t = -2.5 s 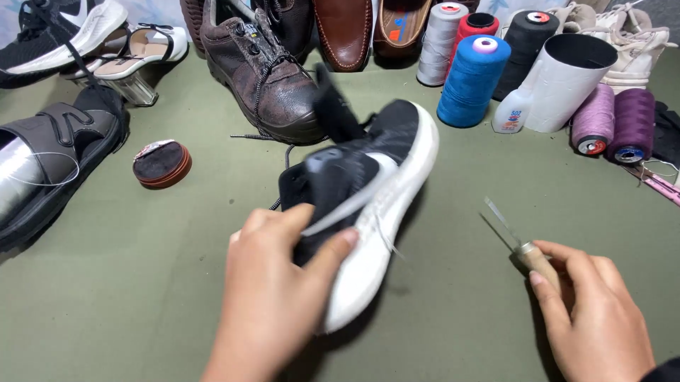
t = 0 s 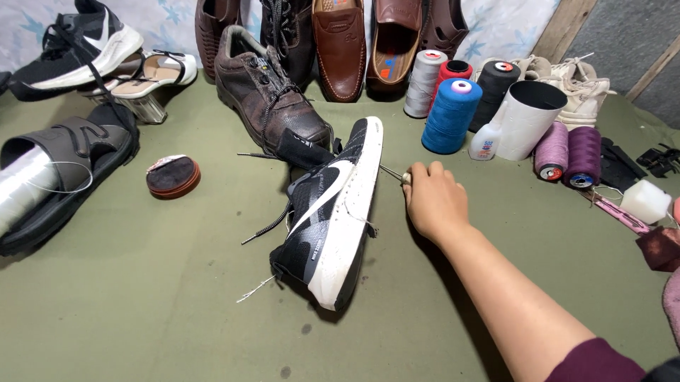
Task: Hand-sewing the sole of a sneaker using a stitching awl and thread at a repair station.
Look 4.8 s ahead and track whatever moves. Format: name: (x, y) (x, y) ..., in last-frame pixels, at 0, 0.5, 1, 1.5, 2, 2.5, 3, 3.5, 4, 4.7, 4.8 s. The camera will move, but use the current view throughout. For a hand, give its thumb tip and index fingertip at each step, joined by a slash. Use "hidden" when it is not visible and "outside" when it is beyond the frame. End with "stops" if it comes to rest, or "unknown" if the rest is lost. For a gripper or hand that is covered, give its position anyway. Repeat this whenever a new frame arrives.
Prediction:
black sneaker with white sole: (329, 212) (329, 212) (329, 212) (330, 212) (336, 245) (342, 238) (331, 266) (354, 201) (363, 211) stops
wooden-handled stitching awl: (406, 177) (405, 179) (419, 204) (401, 254) (418, 266) (389, 230) stops
right hand: (408, 184)/(416, 181) (409, 185)/(419, 183) (423, 213)/(423, 205) (399, 266)/(397, 245) (416, 278)/(414, 259) (398, 289)/(406, 239) (381, 282)/(381, 265) (382, 210)/(387, 215) (381, 213)/(385, 220) (382, 213)/(384, 227) (382, 215)/(385, 227)

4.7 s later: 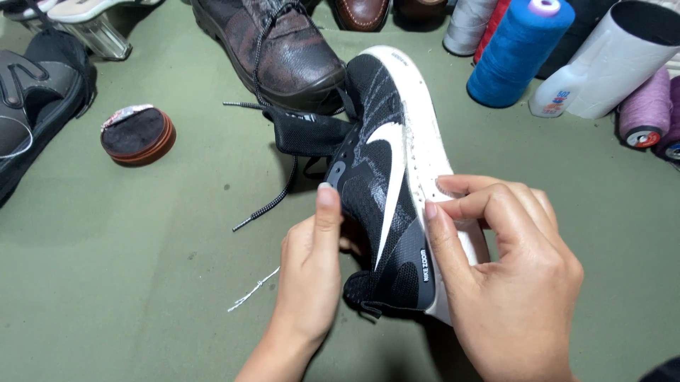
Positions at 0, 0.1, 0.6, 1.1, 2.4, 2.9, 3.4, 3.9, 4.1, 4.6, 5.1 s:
black sneaker with white sole: (389, 180) (390, 183) (394, 181) (388, 181) (372, 208) (374, 204) (373, 204) (373, 205) (371, 205) (375, 210) (378, 198)
left hand: (328, 193)/(352, 250) (316, 191)/(364, 238) (322, 201)/(345, 208) (403, 226)/(382, 180) (323, 240)/(350, 198) (365, 241)/(368, 203) (370, 245)/(382, 237) (348, 245)/(360, 253) (333, 245)/(343, 261) (209, 314)/(206, 307) (394, 233)/(386, 218)
right hand: (437, 204)/(441, 226) (438, 207)/(442, 226) (439, 210)/(443, 229) (437, 237)/(446, 255) (433, 262)/(441, 282) (398, 287)/(402, 304) (399, 297)/(402, 305) (403, 293)/(410, 308) (404, 297)/(408, 310) (442, 278)/(446, 298) (418, 312)/(422, 320)

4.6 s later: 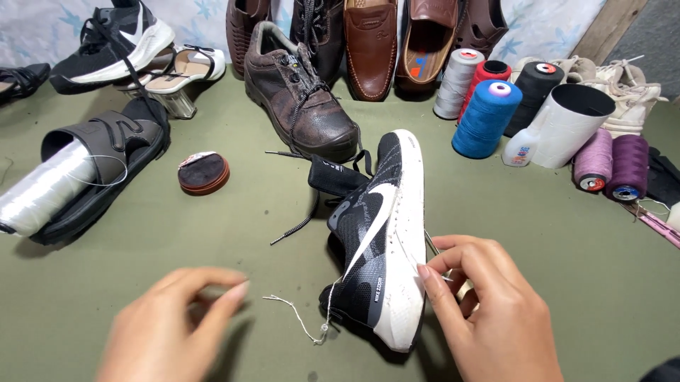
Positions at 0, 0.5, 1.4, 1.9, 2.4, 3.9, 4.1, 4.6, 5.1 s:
black sneaker with white sole: (380, 236) (389, 226) (385, 233) (406, 218) (406, 221) (409, 224) (410, 226) (414, 226) (422, 228)
wooden-handled stitching awl: (456, 279) (456, 279) (459, 281) (484, 280) (463, 289) (462, 289) (459, 290) (453, 286) (449, 286)
left hand: (254, 304)/(249, 303) (392, 240)/(388, 234) (386, 244)/(385, 248) (396, 244)/(369, 235) (394, 245)/(368, 240) (403, 254)/(365, 243) (404, 259)/(362, 248) (409, 262)/(369, 252) (431, 254)/(369, 260)
right hand: (426, 272)/(429, 287) (410, 298)/(413, 306) (459, 311)/(465, 277) (488, 289)/(464, 258) (465, 296)/(441, 267) (467, 297)/(471, 288) (460, 299)/(470, 292) (447, 298)/(461, 296) (437, 290)/(438, 255)

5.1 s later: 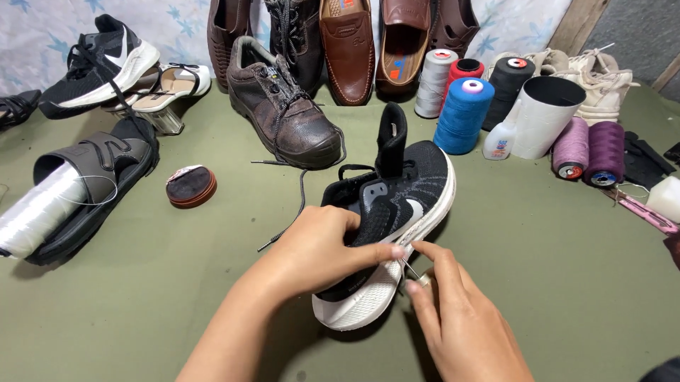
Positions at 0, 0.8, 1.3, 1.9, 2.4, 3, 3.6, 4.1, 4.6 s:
left hand: (402, 249)/(341, 259) (344, 230)/(370, 240) (341, 237)/(347, 251) (339, 224)/(347, 228) (364, 243)/(364, 245) (363, 236)/(355, 245) (370, 238)/(362, 244) (372, 240)/(366, 246) (360, 239)/(359, 254)
right hand: (413, 285)/(415, 250) (414, 289)/(400, 258) (413, 288)/(399, 257) (414, 288)/(398, 256) (417, 290)/(400, 261) stops

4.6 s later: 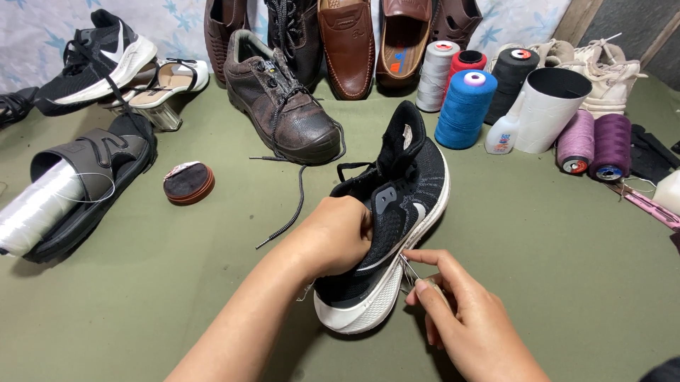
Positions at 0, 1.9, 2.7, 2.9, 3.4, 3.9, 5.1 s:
black sneaker with white sole: (389, 229) (336, 254) (341, 254) (348, 254) (363, 254) stops
wooden-handled stitching awl: (423, 283) hidden hidden hidden (378, 332) (373, 317) (384, 326)
left hand: (361, 236)/(360, 251) (313, 334)/(322, 330) (339, 357)/(326, 331) (340, 359)/(327, 331) (327, 302)/(316, 309) (338, 300)/(323, 295) (339, 304)/(321, 296)

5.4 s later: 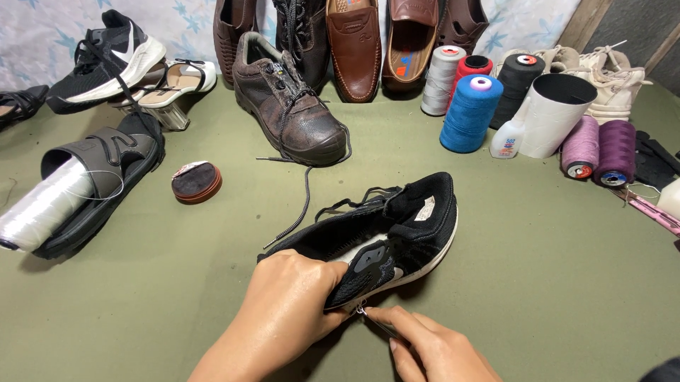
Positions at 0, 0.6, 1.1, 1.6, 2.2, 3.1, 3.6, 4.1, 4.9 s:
black sneaker with white sole: (367, 255) (399, 214) (377, 244) (382, 241) (381, 244) (383, 245) (383, 246) (389, 247) (385, 251)
wooden-handled stitching awl: (387, 330) (458, 270) (470, 286) (474, 293) (463, 270) (457, 236) (453, 239) (451, 235) (468, 255)
left hand: (343, 306)/(327, 297) (417, 249)/(390, 243) (393, 267)/(373, 257) (374, 256)/(358, 239) (369, 246)/(383, 254) (387, 260)/(386, 248) (387, 259)/(386, 246) (396, 260)/(391, 247) (392, 268)/(385, 253)
right hand: (402, 341)/(368, 313) (444, 283)/(422, 251) (455, 299)/(432, 257) (451, 300)/(433, 277) (447, 279)/(435, 265) (477, 243)/(461, 248) (475, 249)/(449, 251) (471, 259)/(444, 260) (465, 262)/(436, 261)

